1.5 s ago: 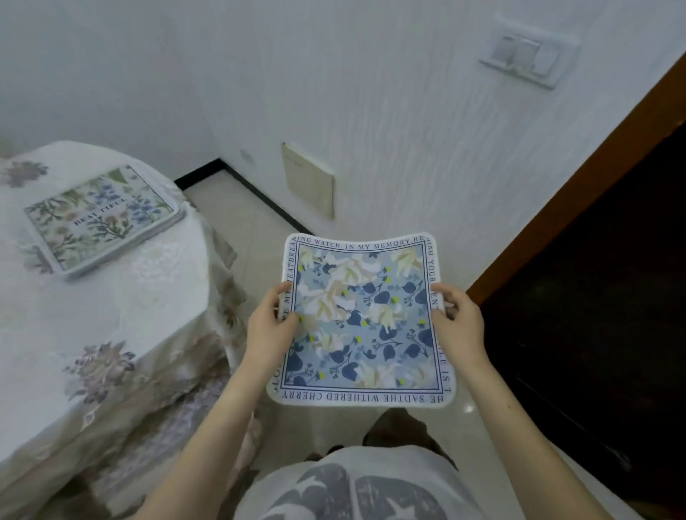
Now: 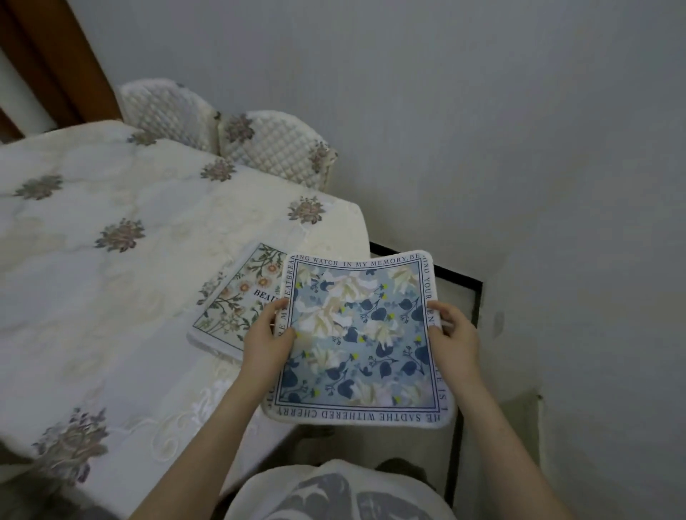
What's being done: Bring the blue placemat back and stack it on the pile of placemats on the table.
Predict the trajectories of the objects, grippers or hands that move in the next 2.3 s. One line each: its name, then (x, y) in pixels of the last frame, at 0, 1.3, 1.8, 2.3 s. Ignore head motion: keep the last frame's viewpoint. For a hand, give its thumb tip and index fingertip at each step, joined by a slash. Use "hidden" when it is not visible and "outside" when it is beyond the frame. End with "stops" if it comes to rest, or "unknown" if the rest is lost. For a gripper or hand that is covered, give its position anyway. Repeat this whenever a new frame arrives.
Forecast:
blue floral placemat: (358, 337) (291, 293) (287, 298) (285, 302)
left hand: (291, 325)/(287, 298) (262, 334)/(241, 325) (261, 344)/(236, 338) (256, 349)/(251, 353)
right hand: (432, 324)/(427, 304) (314, 247)/(301, 247) (309, 249)/(295, 249) (307, 259)/(310, 263)

